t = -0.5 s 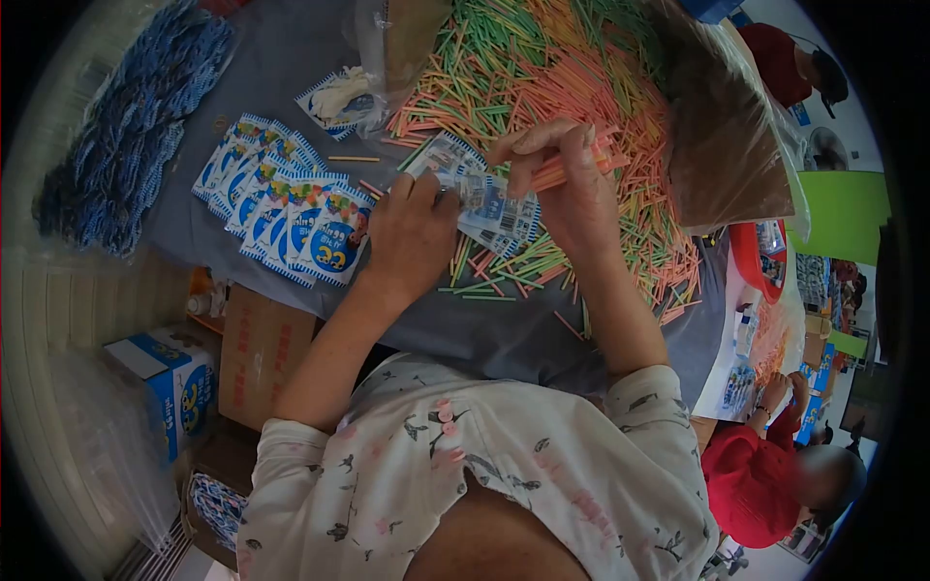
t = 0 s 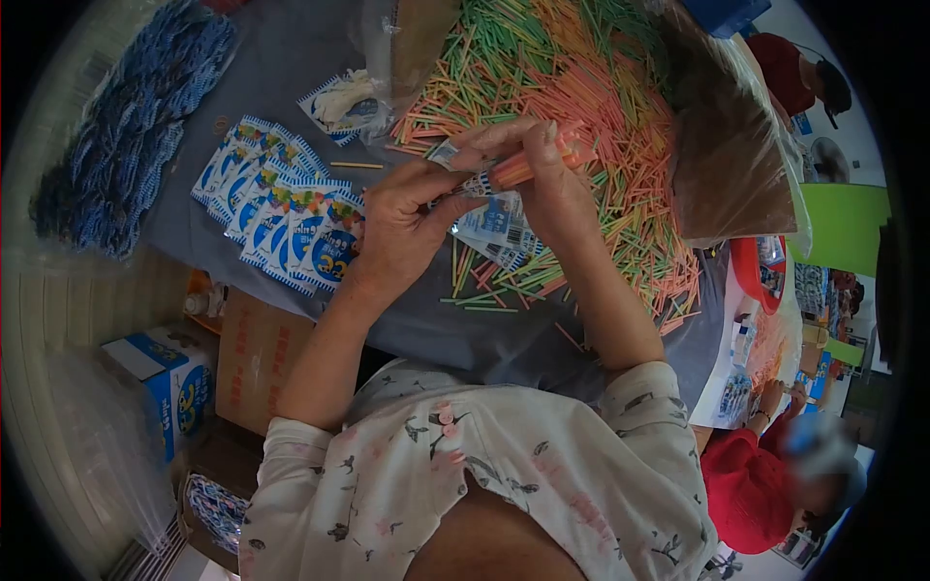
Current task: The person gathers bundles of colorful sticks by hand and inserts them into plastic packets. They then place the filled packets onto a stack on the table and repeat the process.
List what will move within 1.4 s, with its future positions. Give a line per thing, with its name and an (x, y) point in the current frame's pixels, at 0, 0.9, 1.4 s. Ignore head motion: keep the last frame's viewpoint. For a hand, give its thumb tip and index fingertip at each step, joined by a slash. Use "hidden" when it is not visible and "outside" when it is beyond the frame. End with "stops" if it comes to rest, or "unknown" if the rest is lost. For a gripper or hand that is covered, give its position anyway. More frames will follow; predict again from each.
blue and white plastic packet: (468, 177) (364, 228) (364, 228)
blue and white plastic packet: (497, 227) (497, 227) (495, 188)
left hand: (472, 203)/(471, 183) (374, 239)/(388, 200) (477, 213)/(477, 204)
right hand: (536, 132)/(471, 150) (606, 96)/(609, 93) (582, 69)/(589, 65)

